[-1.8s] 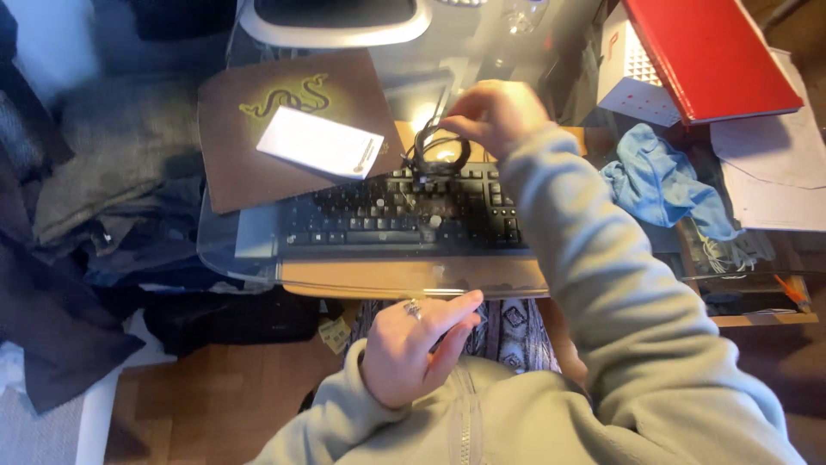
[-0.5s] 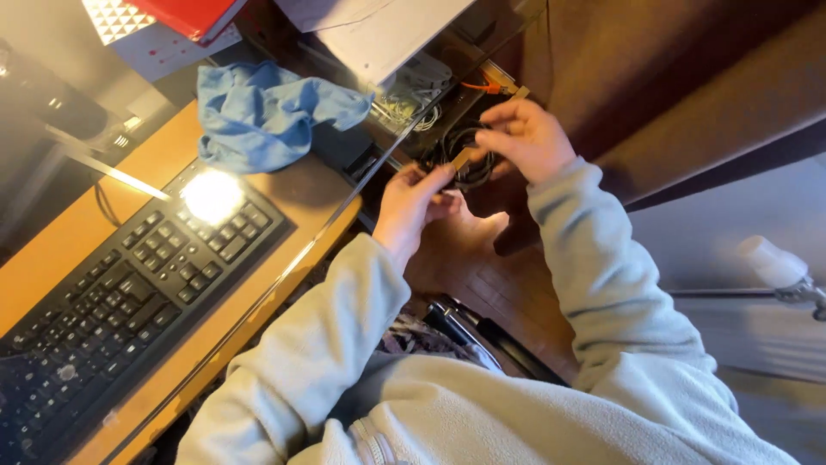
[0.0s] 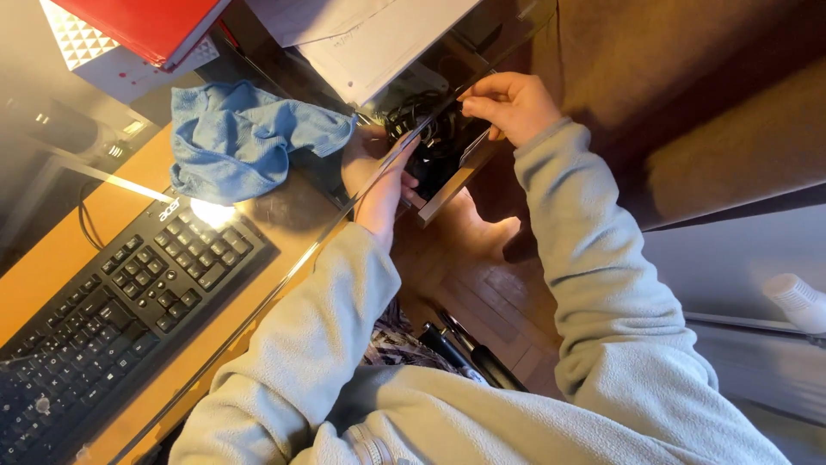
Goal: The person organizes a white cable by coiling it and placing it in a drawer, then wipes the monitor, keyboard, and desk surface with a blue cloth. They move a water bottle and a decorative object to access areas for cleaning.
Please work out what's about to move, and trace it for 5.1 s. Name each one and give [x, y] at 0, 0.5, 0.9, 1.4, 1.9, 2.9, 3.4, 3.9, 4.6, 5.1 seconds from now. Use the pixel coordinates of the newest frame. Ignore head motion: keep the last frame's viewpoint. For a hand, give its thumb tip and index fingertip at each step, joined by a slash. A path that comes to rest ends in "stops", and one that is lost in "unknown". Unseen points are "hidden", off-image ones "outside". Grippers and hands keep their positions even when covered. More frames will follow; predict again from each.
blue cleaning cloth: [245, 138] [245, 138] [245, 138] [245, 138] [245, 138] [210, 149] [41, 276] outside outside outside
left hand: [416, 129]/[387, 135] [404, 162]/[381, 148] [411, 223]/[395, 184] [272, 390]/[260, 361] [120, 456]/[66, 442] [116, 462]/[57, 450] outside outside outside outside
right hand: [461, 103]/[463, 94] [455, 140]/[451, 129] [454, 169]/[452, 148] [321, 261]/[313, 250] [230, 324]/[220, 285] [192, 144]/[173, 114] outside outside outside outside

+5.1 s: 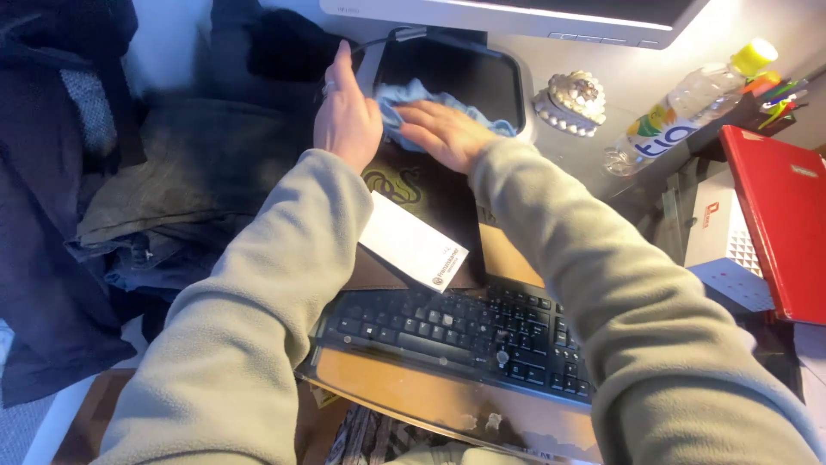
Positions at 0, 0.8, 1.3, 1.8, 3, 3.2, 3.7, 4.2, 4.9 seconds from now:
blue cleaning cloth: [432, 114] [407, 38] [466, 48] [511, 64] [512, 132] [504, 85] [434, 77] outside outside
left hand: [362, 98]/[348, 48] [387, 96]/[384, 27] [391, 104]/[385, 54] [398, 102]/[397, 61] [384, 100]/[376, 84] [381, 101]/[366, 83] [363, 86]/[362, 74] outside outside
right hand: [406, 130]/[394, 110] [372, 78]/[357, 68] [466, 38]/[482, 44] [463, 49]/[477, 32] [469, 126]/[496, 126] [450, 82]/[487, 78] [378, 77]/[386, 69] [637, 5]/outside outside

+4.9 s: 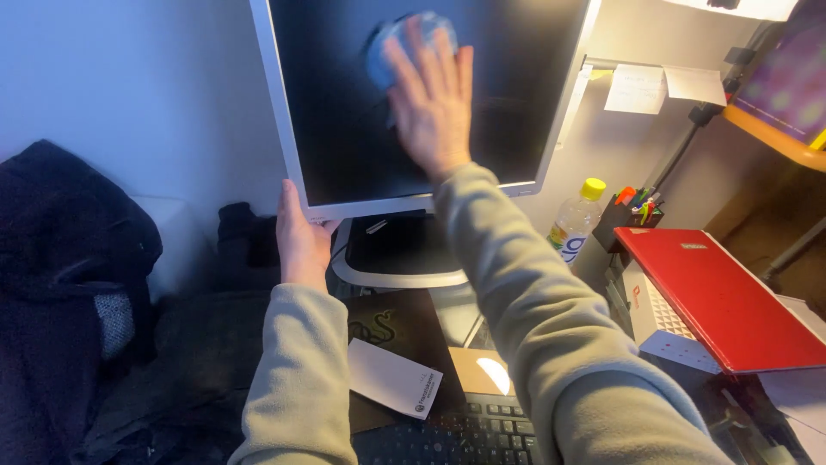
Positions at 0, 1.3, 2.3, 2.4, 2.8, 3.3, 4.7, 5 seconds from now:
blue cleaning cloth: [408, 49] [530, 101] [406, 176] [394, 184] [347, 212] [520, 190] [329, 153] [375, 234]
left hand: [288, 182]/[292, 180] [286, 183]/[299, 179] [278, 184]/[299, 178] [276, 184]/[300, 177] [274, 182]/[299, 182] [282, 177]/[291, 188] [258, 185]/[298, 171] [259, 183]/[293, 184]
right hand: [398, 87]/[390, 44] [521, 119]/[533, 85] unknown

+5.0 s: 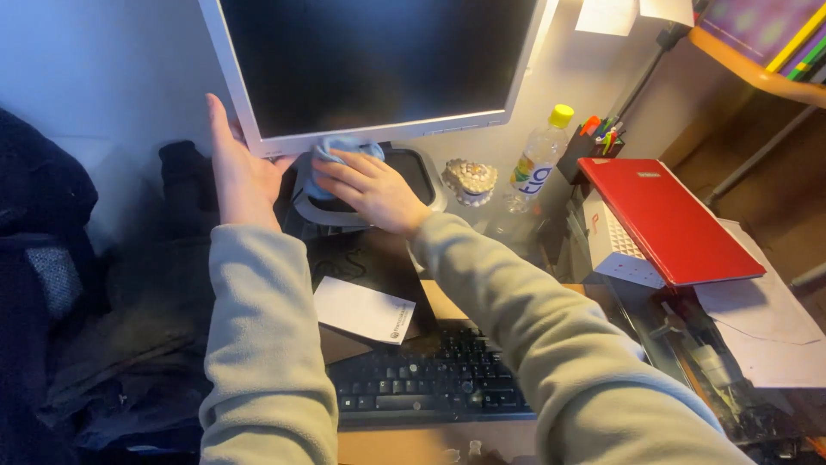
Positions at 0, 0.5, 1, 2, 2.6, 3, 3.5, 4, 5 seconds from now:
blue cleaning cloth: [341, 161] [395, 165] [398, 164] [390, 188] [354, 188] [363, 164] [305, 179] [306, 180] [421, 202]
black cord with white tag: [322, 172] [322, 172] [320, 177] [285, 164] [270, 171] [270, 168] [267, 168] [271, 164] [306, 155]
left hand: [202, 100]/[243, 106] [312, 173]/[293, 170] [319, 188]/[309, 185] [276, 177]/[268, 177] [277, 171]/[269, 173] [276, 163]/[274, 176] [276, 160]/[273, 168] [280, 161]/[275, 166] [295, 182]/[287, 179]
right hand: [330, 189]/[320, 177] [391, 166]/[408, 146] [396, 154]/[416, 145] [405, 151]/[407, 151] [347, 171]/[365, 163] [359, 161]/[377, 137] [302, 171]/[304, 154] [284, 214]/[282, 182] [425, 229]/[416, 199]

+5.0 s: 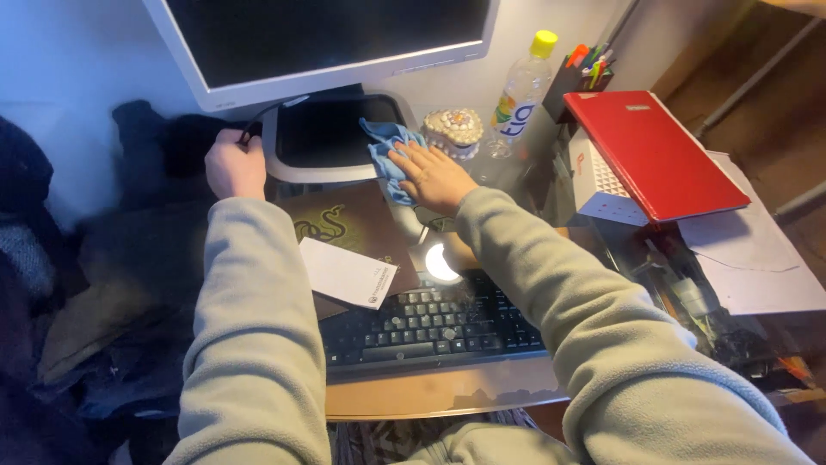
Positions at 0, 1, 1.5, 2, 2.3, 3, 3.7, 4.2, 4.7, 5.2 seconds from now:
blue cleaning cloth: [394, 156] [499, 254] [496, 248] [537, 277] [535, 267] [529, 252] [439, 210] [444, 186] [437, 130] [480, 121]
heart-shaped seashell box: [453, 132] [477, 132] [478, 142] [475, 250] [459, 284] stops
clear water bottle with yellow cap: [520, 99] [520, 99] [520, 99] [520, 99] [520, 99] [502, 115] [244, 217] stops
black cord with white tag: [265, 112] hidden hidden [288, 122] stops
left hand: [256, 143]/[247, 140] [503, 168]/[489, 104] [504, 172]/[490, 120] [514, 289]/[485, 216] [567, 247]/[510, 175] [525, 140]/[505, 99] [299, 244]/[240, 215] [292, 272]/[220, 252] [237, 303]/[210, 293] [219, 302]/[198, 294]
right hand: [400, 185]/[388, 153] [492, 272]/[486, 215] [487, 273]/[479, 224] [541, 284]/[533, 259] [526, 267]/[526, 238] [506, 267]/[501, 222] [445, 225]/[422, 204] [442, 187]/[428, 170] [434, 127]/[422, 109] [455, 116]/[482, 97]

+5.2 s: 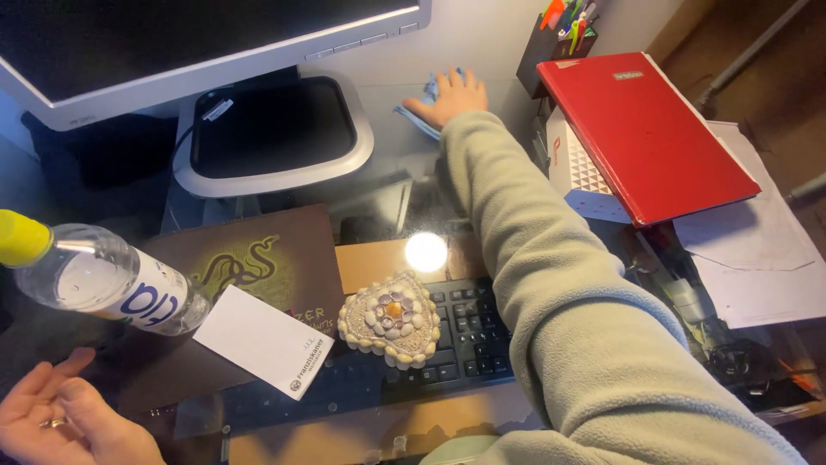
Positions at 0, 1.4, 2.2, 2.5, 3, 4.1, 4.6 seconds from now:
blue cleaning cloth: [434, 103] [523, 418] [455, 140] [409, 88] [414, 140] [560, 341] [555, 335]
small white notepad: [263, 341] [263, 341] [263, 341] [263, 341] [263, 341] [263, 319] [282, 233]
left hand: [68, 382]/[43, 373] [111, 395]/[95, 394] [145, 387]/[124, 387] [146, 385]/[126, 384] [141, 382]/[126, 383] [287, 400]/[256, 380] [274, 275]/[257, 287]
right hand: [401, 100]/[436, 72] [530, 400]/[506, 373] [430, 163]/[423, 135] [386, 102]/[375, 82] [391, 165]/[373, 142] [573, 387]/[533, 363] [552, 366]/[532, 345]

